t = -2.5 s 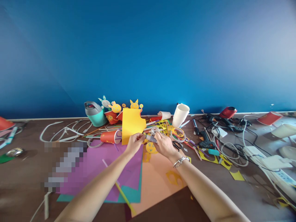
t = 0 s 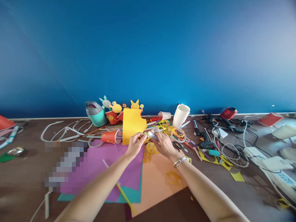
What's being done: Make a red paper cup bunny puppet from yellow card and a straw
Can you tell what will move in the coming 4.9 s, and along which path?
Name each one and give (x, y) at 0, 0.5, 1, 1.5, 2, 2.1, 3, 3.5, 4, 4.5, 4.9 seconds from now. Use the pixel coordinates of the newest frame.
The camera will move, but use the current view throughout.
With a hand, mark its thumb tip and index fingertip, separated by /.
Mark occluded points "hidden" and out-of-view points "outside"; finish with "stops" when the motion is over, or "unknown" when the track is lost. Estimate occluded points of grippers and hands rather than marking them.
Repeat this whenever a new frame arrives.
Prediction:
small glue bottle with white cap: (152, 136) (159, 130) stops
small paper eye cutout: (147, 134) (146, 134) (148, 136) (150, 139) (151, 140) (151, 140) (151, 138) (151, 138) stops
left hand: (147, 135)/(146, 139) (146, 134)/(146, 137) (148, 137)/(148, 140) (150, 142)/(149, 144) (149, 146)/(147, 146) (149, 145)/(148, 146) (150, 144)/(148, 146) (150, 144)/(148, 147) (150, 144)/(148, 146) (151, 141)/(147, 144) (150, 139)/(149, 140)
right hand: (153, 139)/(153, 136) (158, 132)/(159, 132) (159, 134)/(161, 130) (153, 140)/(152, 142) (155, 140)/(153, 142) (155, 139)/(153, 141) (154, 139)/(153, 140) (153, 142)/(152, 135) (152, 142)/(152, 133) (154, 140)/(153, 132) (154, 142)/(152, 133)

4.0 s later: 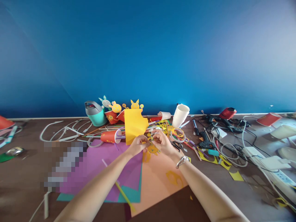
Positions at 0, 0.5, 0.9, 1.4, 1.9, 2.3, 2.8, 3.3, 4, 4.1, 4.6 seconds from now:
yellow card bunny head cutout: (152, 149) (152, 146) (151, 143) (150, 142) (150, 141) (150, 142) (149, 141) (148, 137) (148, 138) (148, 139) (149, 148)
small paper eye cutout: (151, 138) (150, 137) (149, 136) (147, 135) (147, 135) (147, 135) (146, 135) (146, 134) hidden hidden hidden
small paper eye cutout: hidden hidden hidden hidden hidden hidden hidden (155, 153) (155, 153) (155, 152) (153, 140)
left hand: (150, 143)/(147, 146) (151, 141)/(147, 143) (150, 139)/(149, 140) (148, 137)/(147, 140) (148, 137)/(147, 140) (149, 138)/(148, 140) (148, 137)/(148, 141) (150, 138)/(149, 141) (149, 140)/(147, 136) (149, 140)/(147, 136) (148, 143)/(147, 134)
right hand: (152, 141)/(152, 133) (153, 139)/(152, 132) (154, 142)/(152, 133) (152, 141)/(151, 136) (152, 141)/(151, 135) (152, 142)/(150, 135) (151, 142)/(150, 136) (155, 138)/(152, 134) (159, 150)/(157, 148) (158, 152)/(155, 150) (155, 142)/(155, 140)

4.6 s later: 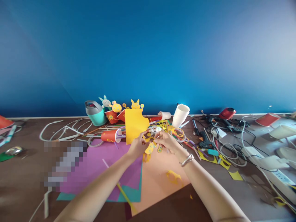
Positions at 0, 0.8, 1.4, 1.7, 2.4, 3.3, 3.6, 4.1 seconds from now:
small glue bottle with white cap: (158, 130) (158, 130) (152, 136) (152, 137) (153, 137) (160, 131) stops
small paper eye cutout: (153, 140) (146, 135) (145, 134) (146, 136) (147, 135) (147, 135) (148, 136) (151, 136)
left hand: (148, 142)/(148, 133) (147, 135)/(145, 137) (144, 134)/(144, 135) (145, 136)/(145, 137) (147, 136)/(145, 138) (146, 135)/(144, 138) (148, 137)/(147, 138) (149, 139)/(147, 132)
right hand: (155, 141)/(155, 140) (159, 136)/(162, 133) (152, 141)/(151, 140) (151, 140)/(150, 139) (152, 141)/(151, 138) (157, 133)/(160, 128) (158, 134)/(159, 129) (156, 138)/(154, 136)

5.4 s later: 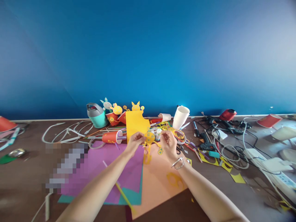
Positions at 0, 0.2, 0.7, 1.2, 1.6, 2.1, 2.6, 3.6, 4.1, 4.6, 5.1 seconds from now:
small paper eye cutout: (161, 134) (158, 135) (158, 134) (157, 134) (157, 134) (155, 136) (155, 137) (156, 136) stops
left hand: (147, 138)/(144, 138) (149, 139)/(145, 140) (150, 141)/(146, 141) (151, 141)/(146, 142) (151, 141)/(146, 142) (152, 142)/(147, 143) (152, 142)/(148, 144) (152, 142)/(148, 143) (150, 139)/(147, 141) stops
right hand: (161, 135)/(161, 134) (159, 135)/(159, 135) (158, 135)/(158, 134) (158, 134)/(158, 134) (158, 133)/(158, 135) (156, 136)/(158, 131) (156, 137)/(160, 133) (156, 135)/(159, 141) (157, 133)/(159, 138) (154, 136)/(155, 138) (159, 133)/(159, 133)

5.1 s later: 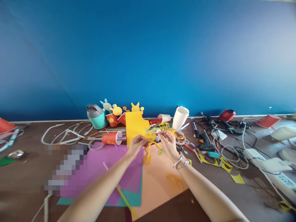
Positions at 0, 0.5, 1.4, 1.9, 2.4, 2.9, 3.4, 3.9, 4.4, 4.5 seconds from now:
yellow card bunny head cutout: (150, 136) (151, 136) (151, 137) (152, 139) (150, 136) (152, 139) (152, 142) (150, 142) stops
right hand: (158, 134)/(158, 134) (159, 133)/(159, 136) (158, 133)/(157, 136) (156, 135)/(157, 139) (161, 132)/(160, 138) (156, 136)/(157, 137) (154, 138)/(158, 143) (151, 140)/(152, 143) (152, 140)/(156, 146) (152, 139)/(156, 145)

